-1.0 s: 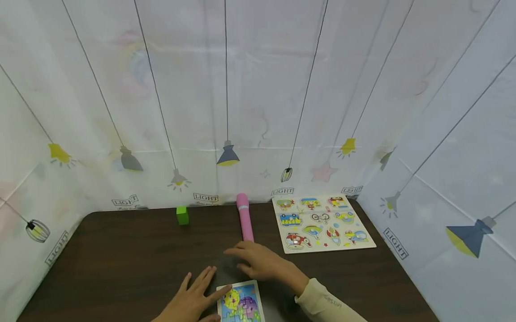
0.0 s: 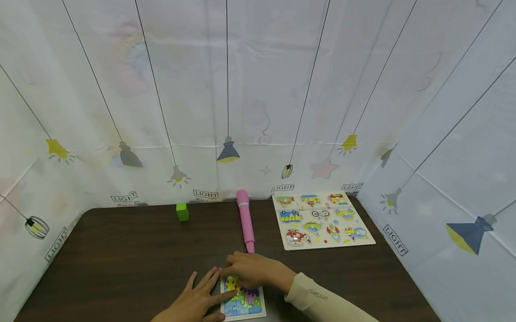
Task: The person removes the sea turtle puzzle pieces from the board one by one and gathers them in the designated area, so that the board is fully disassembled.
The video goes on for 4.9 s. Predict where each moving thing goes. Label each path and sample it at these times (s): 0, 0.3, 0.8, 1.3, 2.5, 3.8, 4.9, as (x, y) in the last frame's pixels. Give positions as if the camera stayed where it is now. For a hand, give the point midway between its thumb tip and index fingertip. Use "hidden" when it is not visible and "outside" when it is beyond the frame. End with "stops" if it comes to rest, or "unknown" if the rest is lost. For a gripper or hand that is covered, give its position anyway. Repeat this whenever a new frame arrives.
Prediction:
blue and yellow turtle-face corner puzzle piece: (230, 284) (229, 286) (230, 287) hidden (229, 286) hidden (278, 261)
right hand: (236, 277) (238, 282) (235, 283) (233, 285) (235, 279) (274, 254) (251, 275)

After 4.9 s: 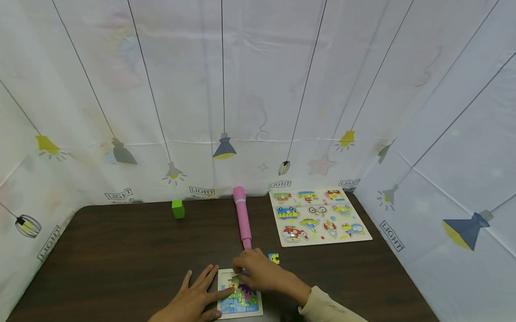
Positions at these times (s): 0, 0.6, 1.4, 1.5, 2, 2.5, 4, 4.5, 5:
yellow and blue edge puzzle piece with side tabs: (236, 279) (289, 260) stops
blue corner puzzle piece with purple tip: (249, 275) (249, 275) (249, 275) (249, 275) (247, 275) (246, 275) (310, 260) stops
right hand: (248, 272) (300, 253) (271, 258) (260, 267) (255, 271) (256, 271) (319, 254) (278, 255) (240, 291)

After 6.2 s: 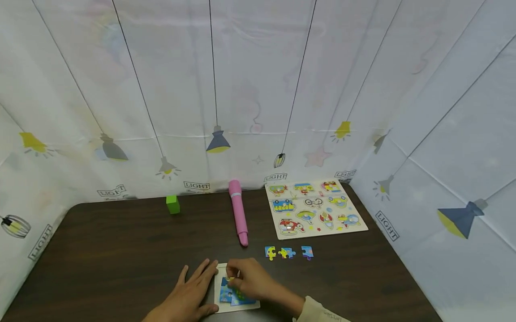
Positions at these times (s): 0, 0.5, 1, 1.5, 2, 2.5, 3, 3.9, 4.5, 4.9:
blue edge puzzle piece with yellow tabs: (227, 283) (226, 287) (224, 288) (243, 262) (271, 271) stops
yellow, green and purple center puzzle piece: (236, 285) (236, 285) (236, 285) (236, 285) (236, 285) (236, 285) (235, 284) (236, 285) (237, 285) (262, 269)
right hand: (240, 278) (238, 282) (236, 282) (255, 261) (282, 267) (280, 268) (246, 278) (245, 278) (246, 276) (271, 264)

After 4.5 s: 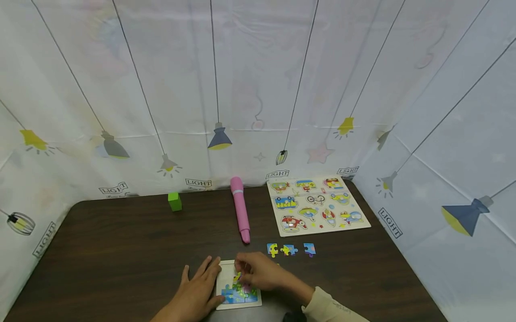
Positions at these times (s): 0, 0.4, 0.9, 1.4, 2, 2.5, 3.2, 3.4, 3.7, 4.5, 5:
yellow, green and purple center puzzle piece: (239, 282) (264, 266) (295, 271) stops
purple turtle-shell puzzle piece: (249, 280) (249, 280) (249, 280) (249, 280) (249, 281) (246, 282) (281, 260) (302, 262) (311, 273) stops
right hand: (249, 273) (273, 261) (302, 264) (301, 262) (257, 273) (254, 278) (289, 257) (309, 256) (319, 269) (303, 260) (245, 288)

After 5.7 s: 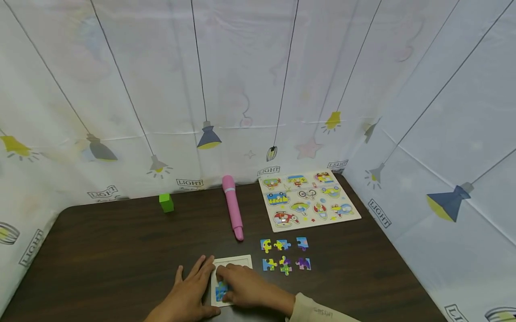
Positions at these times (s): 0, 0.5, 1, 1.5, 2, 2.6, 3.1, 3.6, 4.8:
mostly blue corner puzzle piece: (221, 292) (243, 280) (271, 292) stops
blue and green edge puzzle piece: (233, 293) (233, 293) (233, 293) (233, 293) (231, 294) (229, 295) (229, 295) (254, 284) (287, 289)
right hand: (231, 288) (252, 272) (278, 283) (276, 282) (239, 285) (238, 290) (235, 290) (264, 278) (296, 282)

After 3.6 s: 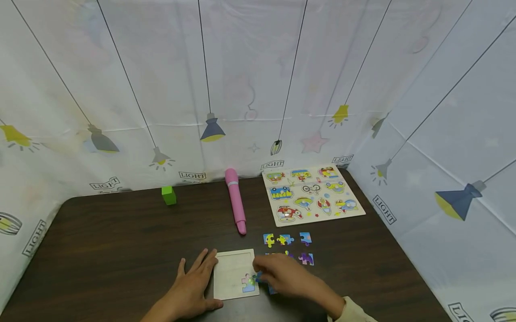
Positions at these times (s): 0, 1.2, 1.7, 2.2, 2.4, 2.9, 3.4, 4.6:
blue and green edge puzzle piece: (257, 278) (290, 284) (293, 283) stops
blue, green and pink corner puzzle piece: (248, 284) (248, 284) (248, 284) (246, 288) (245, 288) (246, 288) (299, 278) (313, 286)
right hand: (267, 272) (299, 277) (264, 272) (257, 282) (255, 280) (254, 278) (303, 268) (317, 276)

